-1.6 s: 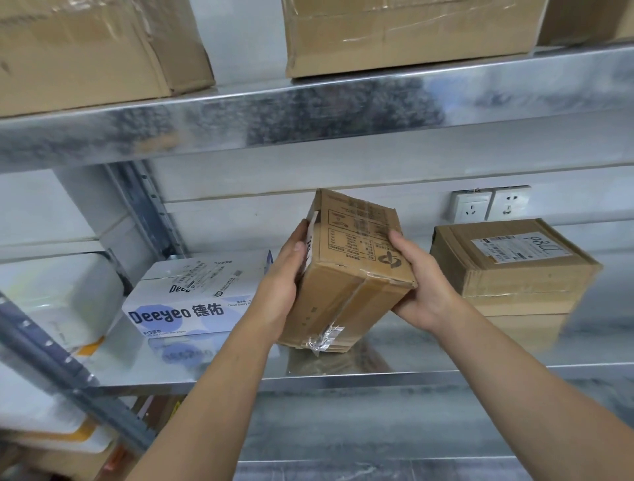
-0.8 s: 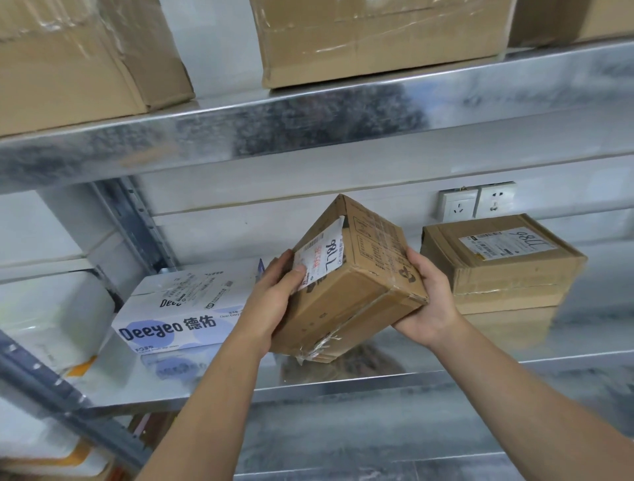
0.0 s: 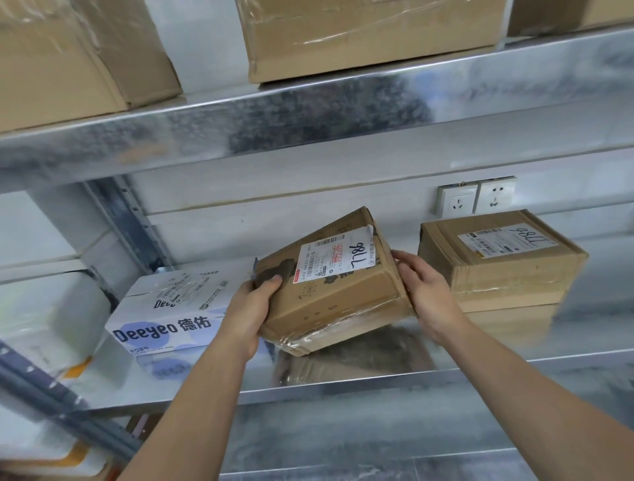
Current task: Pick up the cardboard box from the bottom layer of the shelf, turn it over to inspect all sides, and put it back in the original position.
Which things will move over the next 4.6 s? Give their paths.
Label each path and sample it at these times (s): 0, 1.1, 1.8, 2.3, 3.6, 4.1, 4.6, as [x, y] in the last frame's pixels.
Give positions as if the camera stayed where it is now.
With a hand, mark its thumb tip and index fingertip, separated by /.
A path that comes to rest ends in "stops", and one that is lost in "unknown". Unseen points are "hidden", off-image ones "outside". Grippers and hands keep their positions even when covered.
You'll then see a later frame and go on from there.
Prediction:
brown cardboard box with corn print: [332, 283] [338, 286] [338, 289] [338, 286] [342, 291] stops
left hand: [279, 276]/[276, 278] [297, 268]/[290, 264] [295, 276]/[292, 268] [293, 268]/[286, 261] [281, 255]/[285, 265] [287, 264]/[284, 274] [287, 267]/[284, 275]
right hand: [401, 263]/[390, 252] [377, 262]/[375, 261] [379, 268]/[374, 262] [378, 266]/[378, 258] [381, 251]/[392, 248] [378, 259]/[394, 251] [380, 263]/[394, 251]

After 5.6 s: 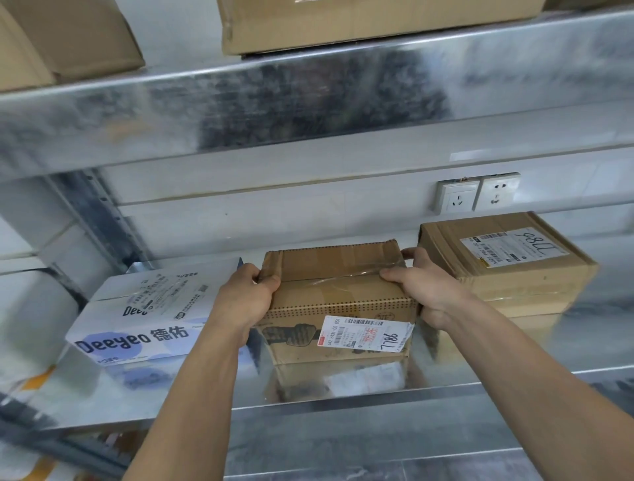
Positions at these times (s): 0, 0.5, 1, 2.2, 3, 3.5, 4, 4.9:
brown cardboard box with corn print: [336, 301] [335, 302] [340, 309] [343, 302] [339, 302] [339, 301] [340, 301] [345, 279]
left hand: [275, 273]/[268, 284] [276, 272]/[271, 283] [271, 271]/[269, 282] [274, 270]/[271, 280] [286, 278]/[281, 279] [285, 281]/[282, 282] [287, 274]/[281, 279] [277, 259]/[282, 255]
right hand: [378, 274]/[391, 258] [377, 272]/[394, 257] [390, 252]/[392, 254] [392, 255]/[393, 247] [375, 271]/[383, 256] [376, 274]/[381, 260] [374, 271]/[387, 251] [399, 240]/[406, 239]

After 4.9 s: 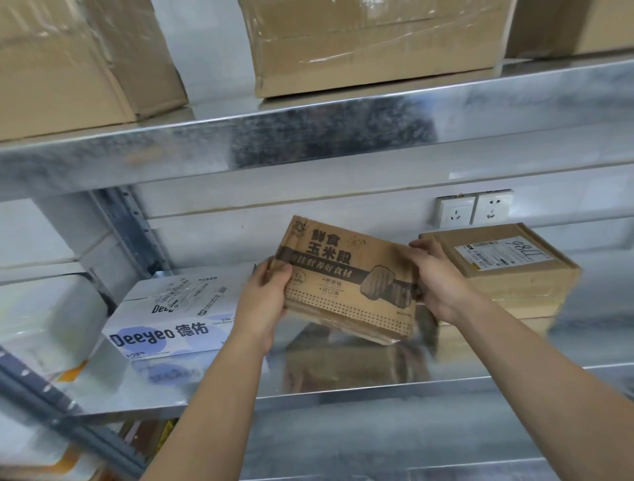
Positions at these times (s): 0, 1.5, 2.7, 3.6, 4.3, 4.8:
brown cardboard box with corn print: [349, 280] [336, 288] [336, 290] [342, 279] [358, 303] [358, 308]
left hand: [290, 261]/[294, 258] [302, 247]/[309, 234] [304, 246]/[310, 236] [273, 257]/[291, 252] [288, 256]/[302, 276] [306, 275]/[298, 284]
right hand: [397, 246]/[403, 246] [354, 240]/[358, 249] [357, 239]/[357, 250] [401, 275]/[383, 293] [400, 259]/[402, 267] [391, 267]/[400, 268]

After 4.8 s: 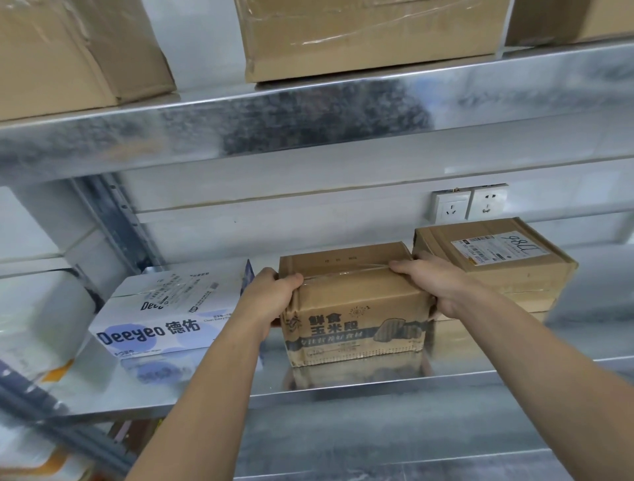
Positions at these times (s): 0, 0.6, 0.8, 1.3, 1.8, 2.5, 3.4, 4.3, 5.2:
brown cardboard box with corn print: [354, 303] [354, 302] [353, 302] [353, 302] [352, 296] [340, 294] [337, 274] [336, 294] [335, 291]
left hand: [300, 270]/[292, 279] [297, 273]/[290, 278] [298, 273]/[291, 278] [298, 271]/[291, 278] [296, 264]/[288, 272] [272, 268]/[269, 276] [266, 282]/[269, 285] [288, 265]/[303, 270] [300, 235]/[297, 249]
right hand: [387, 262]/[396, 263] [388, 263]/[395, 262] [389, 263]/[396, 262] [388, 262]/[396, 263] [390, 259]/[398, 257] [406, 243]/[395, 247] [381, 229]/[383, 207] [372, 228]/[366, 219] [351, 232]/[356, 220]

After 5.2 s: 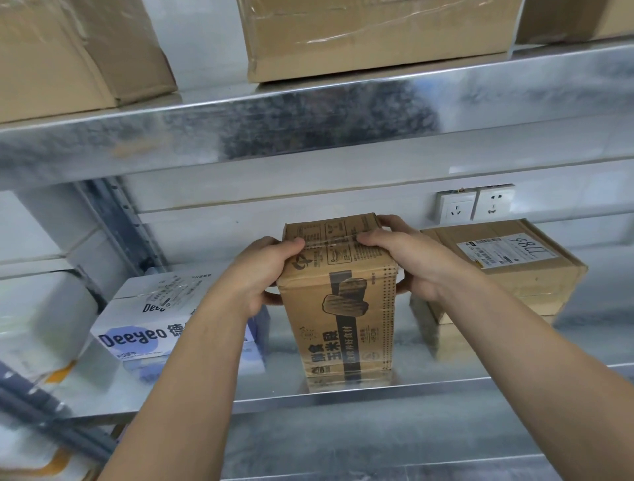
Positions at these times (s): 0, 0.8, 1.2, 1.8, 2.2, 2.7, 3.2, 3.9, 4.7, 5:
brown cardboard box with corn print: [339, 295] [337, 295] [312, 293] [353, 284] [353, 294] [349, 298] [344, 293] [334, 299] stops
left hand: [303, 238]/[300, 252] [298, 242]/[299, 251] [252, 254]/[265, 257] [263, 289]/[269, 281] [275, 281]/[291, 289] [253, 261]/[287, 282] [271, 287]/[292, 282] [261, 290]/[275, 285] [356, 246]/[351, 228] [445, 254]/[434, 235]
right hand: [355, 235]/[360, 223] [357, 232]/[359, 227] [390, 280]/[391, 287] [436, 257]/[405, 272] [424, 260]/[404, 279] [426, 269]/[422, 273] [411, 262]/[406, 274] [392, 268]/[381, 270] [430, 245]/[419, 250] [536, 241]/[520, 244]

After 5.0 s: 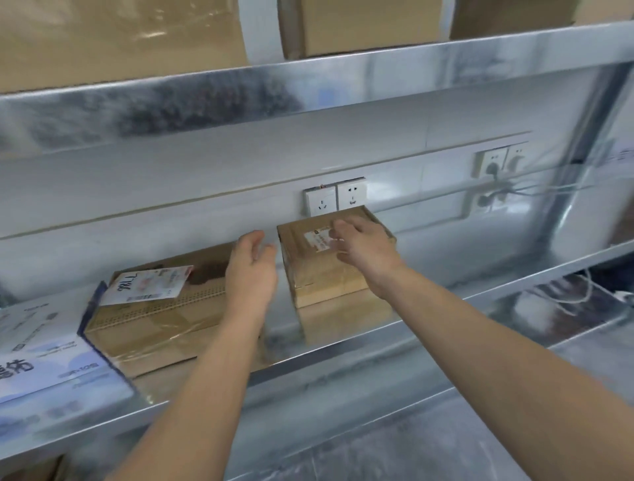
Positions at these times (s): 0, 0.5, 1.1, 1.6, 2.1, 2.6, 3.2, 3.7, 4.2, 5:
plain brown cardboard box with white and yellow label: [335, 255] [335, 255] [333, 249] [339, 254] [341, 249] [341, 251] [336, 246] [337, 242] [340, 243] [341, 252]
left hand: [266, 243]/[261, 228] [297, 235]/[282, 241] [275, 229]/[299, 240] [281, 232]/[305, 241] [279, 220]/[313, 233] [280, 222]/[313, 236] [278, 221]/[305, 232] [261, 217]/[287, 224] [271, 218]/[300, 218] [277, 227]/[301, 230]
right hand: [335, 222]/[326, 226] [414, 217]/[407, 221] [375, 210]/[361, 227] [371, 202]/[357, 234] [384, 199]/[358, 227] [383, 199]/[358, 230] [381, 199]/[361, 226] [392, 192]/[372, 211] [391, 184]/[365, 205] [387, 193]/[364, 216]

